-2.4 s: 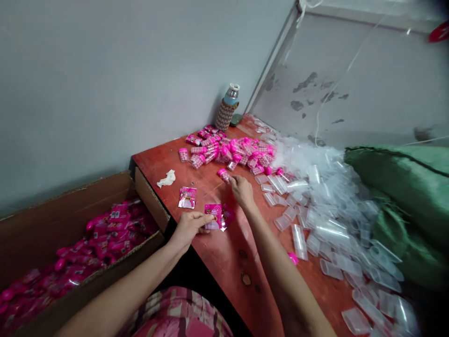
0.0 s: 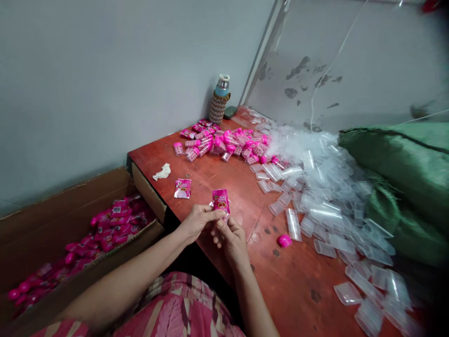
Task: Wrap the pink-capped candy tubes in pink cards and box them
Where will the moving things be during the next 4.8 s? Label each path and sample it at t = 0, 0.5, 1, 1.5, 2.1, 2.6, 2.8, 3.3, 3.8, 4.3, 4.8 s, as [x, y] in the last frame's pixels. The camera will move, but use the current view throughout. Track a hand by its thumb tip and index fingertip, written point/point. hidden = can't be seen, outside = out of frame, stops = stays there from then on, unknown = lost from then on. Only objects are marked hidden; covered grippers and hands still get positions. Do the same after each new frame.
pink-capped candy tube: [222, 213] [210, 212] hidden hidden hidden hidden hidden hidden hidden hidden hidden
pink printed card: [220, 200] [205, 202] hidden hidden hidden hidden hidden hidden hidden hidden hidden
pink-capped candy tube: hidden hidden hidden hidden hidden hidden [223, 160] [222, 209] stops
pink printed card: hidden hidden [219, 204] [227, 203] [205, 200] [195, 195] [193, 194] [206, 193] [208, 193] [213, 193] [219, 192]
left hand: [225, 211]/[225, 220] [210, 213]/[211, 221] [218, 207]/[220, 196] [221, 209]/[226, 201] [207, 200]/[207, 205] [196, 196]/[196, 201] [194, 193]/[194, 196] [205, 191]/[205, 194] [212, 194]/[211, 197] [217, 195]/[216, 202] [224, 198]/[222, 207]
right hand: [220, 221]/[217, 223] [214, 217]/[218, 215] [233, 213]/[232, 217] [231, 203]/[236, 198] [222, 203]/[227, 196] [222, 152]/[224, 157] [222, 162]/[225, 167] [221, 215]/[223, 216] [220, 219]/[222, 222] stops

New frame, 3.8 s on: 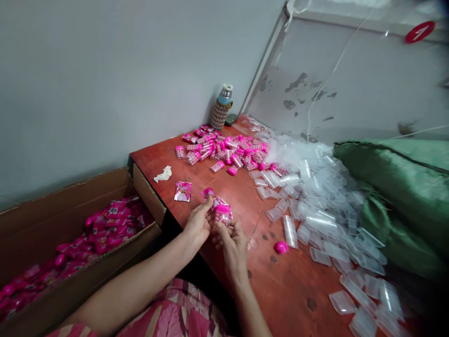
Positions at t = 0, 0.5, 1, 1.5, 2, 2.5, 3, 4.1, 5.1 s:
pink printed card: [209, 197] [214, 197] [220, 196] [220, 197] [223, 198] [226, 204] [216, 208] hidden hidden
pink printed card: hidden hidden hidden hidden hidden hidden hidden [232, 212] [197, 197]
left hand: [213, 198]/[212, 201] [218, 199]/[216, 206] [226, 203]/[223, 211] [227, 207]/[227, 212] [232, 212]/[230, 216] [230, 216]/[229, 225] [223, 221]/[220, 231] [230, 217]/[233, 203] [198, 193]/[196, 195]
right hand: [220, 223]/[222, 226] [220, 222]/[222, 225] [222, 222]/[224, 224] [222, 224]/[224, 225] [225, 226]/[226, 227] [226, 228]/[227, 229] [222, 225]/[224, 224] [239, 208]/[242, 204] [235, 177]/[234, 176]

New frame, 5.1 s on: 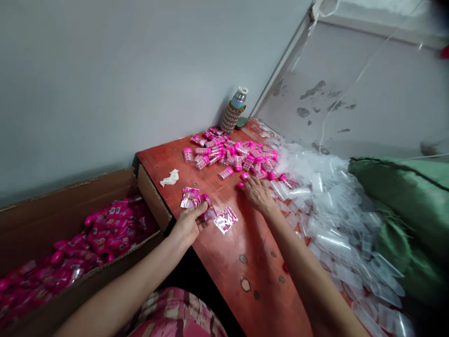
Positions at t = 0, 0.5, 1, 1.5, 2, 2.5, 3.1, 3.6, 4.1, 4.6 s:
pink-capped candy tube: [243, 185] [236, 237] [243, 237] [240, 237] [243, 240] [242, 244] [244, 241] [248, 263] [178, 217] hidden
pink printed card: [207, 208] [221, 210] [228, 213] [235, 212] [236, 214] [236, 216] [234, 217] [234, 226] [168, 206] hidden
left hand: [208, 204]/[206, 205] [221, 208]/[220, 209] [230, 212]/[228, 213] [236, 216]/[235, 220] [243, 227]/[240, 234] [242, 229]/[240, 234] [241, 237]/[238, 239] [240, 243]/[238, 246] [169, 219]/[186, 214] [175, 179]/[175, 175]
right hand: [245, 187]/[243, 185] [233, 241]/[229, 239] [241, 240]/[235, 239] [239, 239]/[233, 238] [242, 241]/[233, 240] [240, 244]/[232, 245] [236, 251]/[231, 245] [244, 266]/[244, 253] [235, 251]/[234, 252] [241, 249]/[236, 254]

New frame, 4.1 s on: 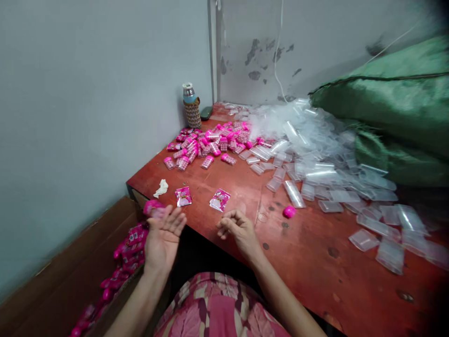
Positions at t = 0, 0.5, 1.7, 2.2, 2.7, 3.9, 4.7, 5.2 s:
pink-capped candy tube: [229, 159] [229, 159] [229, 159] [229, 159] hidden [224, 209] stops
pink printed card: [220, 199] [220, 199] [226, 200] [210, 199] [192, 201] [210, 196] [216, 194] [215, 197]
left hand: [155, 217]/[173, 208] [164, 188]/[164, 185] [220, 203]/[226, 203] [210, 201]/[213, 206] [196, 198]/[195, 201] [213, 197]/[216, 202] [222, 204]/[223, 211] [222, 206]/[224, 214]
right hand: [221, 218]/[224, 220] [231, 215]/[231, 222] [226, 198]/[231, 189] [208, 196]/[211, 191] unknown

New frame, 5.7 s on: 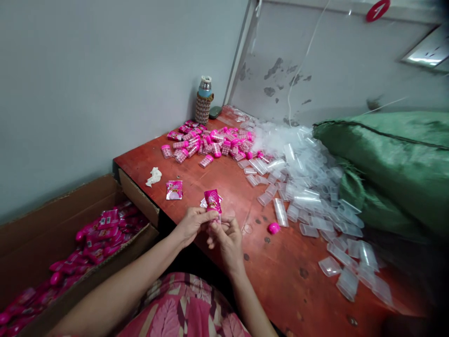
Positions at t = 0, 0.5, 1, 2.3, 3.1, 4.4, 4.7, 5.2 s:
pink-capped candy tube: [206, 161] [206, 161] [206, 161] [206, 161] [206, 159] [212, 209] stops
pink printed card: hidden hidden hidden [219, 200] [181, 197] [204, 192] [208, 191] [208, 194]
left hand: [218, 212]/[218, 222] [215, 214]/[216, 222] [214, 217]/[213, 226] [212, 205]/[216, 198] [182, 196]/[182, 198] [210, 197]/[210, 204] [213, 198]/[213, 209] [215, 203]/[215, 210]
right hand: [215, 222]/[219, 220] [213, 224]/[218, 222] [215, 224]/[218, 222] [223, 206]/[227, 201] [200, 160]/[206, 163] [212, 216]/[215, 219] [214, 217]/[216, 220] [216, 218]/[219, 220]

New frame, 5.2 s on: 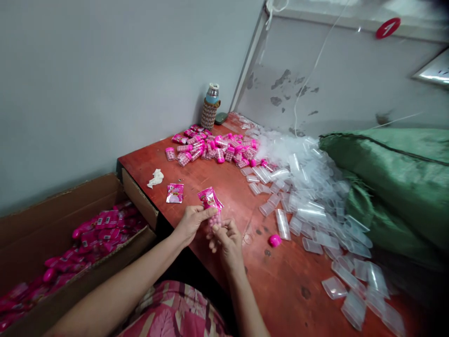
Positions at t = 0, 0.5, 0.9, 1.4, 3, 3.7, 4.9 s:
pink-capped candy tube: [214, 217] [211, 220] [196, 216] hidden hidden hidden hidden
pink printed card: [209, 199] [208, 206] [193, 205] hidden hidden hidden hidden
pink printed card: hidden hidden [212, 207] [212, 207] [193, 197] [210, 201] [208, 203]
left hand: [215, 210]/[215, 217] [214, 218]/[213, 227] [194, 216]/[197, 223] [213, 211]/[214, 201] [191, 199]/[190, 198] [210, 201]/[211, 202] [207, 202]/[208, 202]
right hand: [215, 225]/[219, 228] [213, 227]/[215, 224] [205, 222]/[210, 221] [223, 218]/[222, 222] unknown

